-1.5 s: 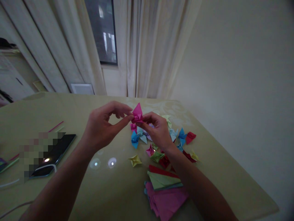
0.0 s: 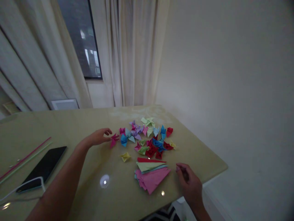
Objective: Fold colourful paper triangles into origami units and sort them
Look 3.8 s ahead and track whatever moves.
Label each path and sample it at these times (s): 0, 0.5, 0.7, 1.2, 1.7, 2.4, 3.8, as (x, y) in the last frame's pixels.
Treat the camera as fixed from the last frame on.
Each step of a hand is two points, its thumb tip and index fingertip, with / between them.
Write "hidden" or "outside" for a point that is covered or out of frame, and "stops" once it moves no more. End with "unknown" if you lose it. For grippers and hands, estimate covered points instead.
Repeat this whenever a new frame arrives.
magenta origami unit: (114, 140) (113, 142) (116, 141) (121, 135) stops
left hand: (113, 139)/(112, 135) (117, 137)/(116, 136) (117, 137)/(117, 137) (123, 140)/(121, 138) (149, 178)/(153, 164) (142, 163)/(142, 167) (137, 169)/(147, 157)
right hand: (179, 167)/(178, 166) (178, 167)/(176, 166) (178, 167)/(176, 166) (175, 171)/(172, 163) (154, 182)/(153, 163) (169, 174)/(166, 177) (165, 164)/(160, 150)

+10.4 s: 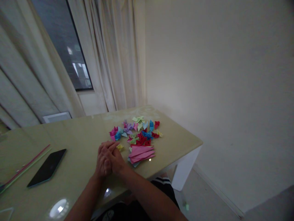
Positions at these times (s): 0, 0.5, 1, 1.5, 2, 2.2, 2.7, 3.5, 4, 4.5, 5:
stack of colourful paper triangles: (141, 154) (144, 154) (144, 159) (141, 158) (143, 159) (144, 159) (130, 138) (120, 140) (117, 139) (112, 138) (115, 139)
light blue paper triangle: hidden hidden hidden hidden hidden hidden (133, 133) (141, 135) stops
purple paper triangle: hidden hidden hidden hidden hidden hidden hidden (130, 149) (136, 134) (140, 127) (140, 127)
teal paper triangle: hidden hidden hidden hidden hidden hidden hidden hidden (126, 151) (122, 147) (134, 128)
left hand: (109, 157)/(118, 144) (147, 165)/(145, 150) (139, 163)/(140, 156) (135, 159)/(139, 153) (136, 159)/(137, 158) (137, 158)/(138, 158) (137, 137)/(135, 135) (128, 136)/(125, 137) (122, 133)/(121, 136) (117, 133)/(119, 136) (120, 133)/(118, 133)
right hand: (103, 146)/(97, 147) (142, 162)/(142, 150) (144, 165)/(141, 157) (142, 160)/(141, 156) (147, 160)/(142, 159) (145, 161)/(143, 159) (132, 133)/(134, 135) (127, 145)/(129, 141) (138, 130)/(137, 131) (119, 146)/(121, 145) (135, 123)/(135, 125)

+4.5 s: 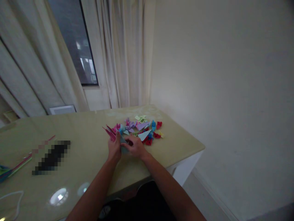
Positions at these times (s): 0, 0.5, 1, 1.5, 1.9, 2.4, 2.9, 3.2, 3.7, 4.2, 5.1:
stack of colourful paper triangles: (115, 135) (117, 136) (120, 135) (121, 137) (120, 138) (103, 133) (119, 134) (114, 135) (123, 136) (119, 136) (122, 139)
teal paper triangle: (124, 144) (137, 127) (135, 129) (135, 129) (135, 129) (135, 129) hidden hidden hidden hidden hidden
pink paper triangle: hidden hidden (128, 137) (148, 125) (147, 123) (147, 123) (147, 123) (147, 123) (147, 123) hidden hidden
pink paper triangle: hidden hidden hidden (129, 152) (127, 153) (132, 140) (139, 123) stops
light blue paper triangle: hidden hidden hidden (124, 133) (122, 130) (110, 132) (126, 135) (133, 125) (134, 127) (135, 130) hidden
light green paper triangle: hidden hidden hidden hidden hidden hidden hidden hidden (130, 136) (134, 119) (136, 119)
red paper triangle: hidden hidden hidden hidden hidden (100, 132) (112, 137) (118, 139) (126, 139) (125, 139) (127, 142)
left hand: (119, 130)/(121, 134) (123, 130)/(121, 130) (124, 130)/(124, 131) (127, 132)/(125, 133) (125, 132)/(123, 132) (109, 129)/(109, 131) unknown
right hand: (121, 143)/(123, 143) (138, 121)/(138, 124) (127, 137)/(127, 138) (143, 127)/(147, 123) (123, 146)/(125, 139) (132, 138)/(131, 136) (125, 133)/(126, 133) (133, 122)/(134, 125) (126, 132)/(127, 133) (137, 117)/(138, 120) (123, 127)/(127, 131)

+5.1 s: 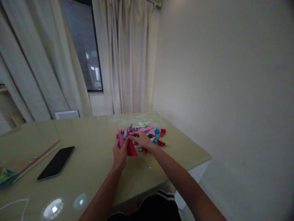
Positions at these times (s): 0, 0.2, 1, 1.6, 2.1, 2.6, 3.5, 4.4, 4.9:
pile of colourful origami units: (144, 134) (144, 134) (144, 134) (145, 136) (142, 135) (141, 137) (139, 134) (138, 131) (138, 132)
light blue paper triangle: (150, 142) (150, 142) (150, 142) (150, 142) (148, 136) (132, 143) (134, 139) (129, 142) (126, 144)
red paper triangle: (131, 149) (134, 146) (143, 130) (143, 130) (138, 129) (138, 130) (138, 129) (136, 126) (136, 129)
pink paper triangle: (121, 139) (126, 138) (145, 135) (148, 134) hidden hidden hidden hidden hidden
right hand: (129, 133)/(132, 137) (132, 134)/(134, 138) (151, 126)/(150, 129) (158, 132)/(162, 127) (147, 132)/(147, 127) (153, 143)/(153, 132) (144, 146)/(145, 130) (147, 124)/(150, 120) (138, 120)/(137, 121)

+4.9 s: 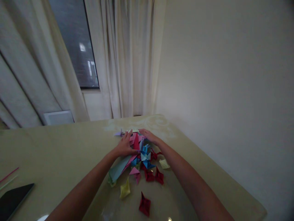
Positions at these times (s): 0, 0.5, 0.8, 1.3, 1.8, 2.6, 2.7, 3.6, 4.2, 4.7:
pile of colourful origami units: (139, 153) (139, 153) (136, 159) (136, 166) (137, 158) (137, 155) (139, 158) (135, 155) (134, 156) (135, 158)
purple paper triangle: hidden (146, 148) (148, 152) (133, 159) (146, 157) (154, 175) (151, 167) hidden hidden hidden
teal paper triangle: hidden (140, 143) (138, 156) (130, 174) (139, 176) hidden hidden (125, 164) stops
red paper triangle: (136, 142) (127, 134) (115, 150) (125, 181) hidden hidden hidden (112, 178) stops
pink paper triangle: hidden (132, 155) (121, 169) hidden hidden hidden (100, 209) stops
left hand: (139, 152)/(132, 131) (137, 137)/(130, 123) (125, 146)/(123, 133) (129, 183)/(126, 150) unknown
right hand: (139, 130)/(137, 131) (141, 131)/(140, 127) (152, 137)/(150, 135) (134, 148)/(135, 142) (139, 140)/(138, 134) (133, 147)/(133, 141) (133, 139)/(132, 135) (132, 130)/(136, 125) (126, 130)/(126, 127) (120, 125)/(121, 124)

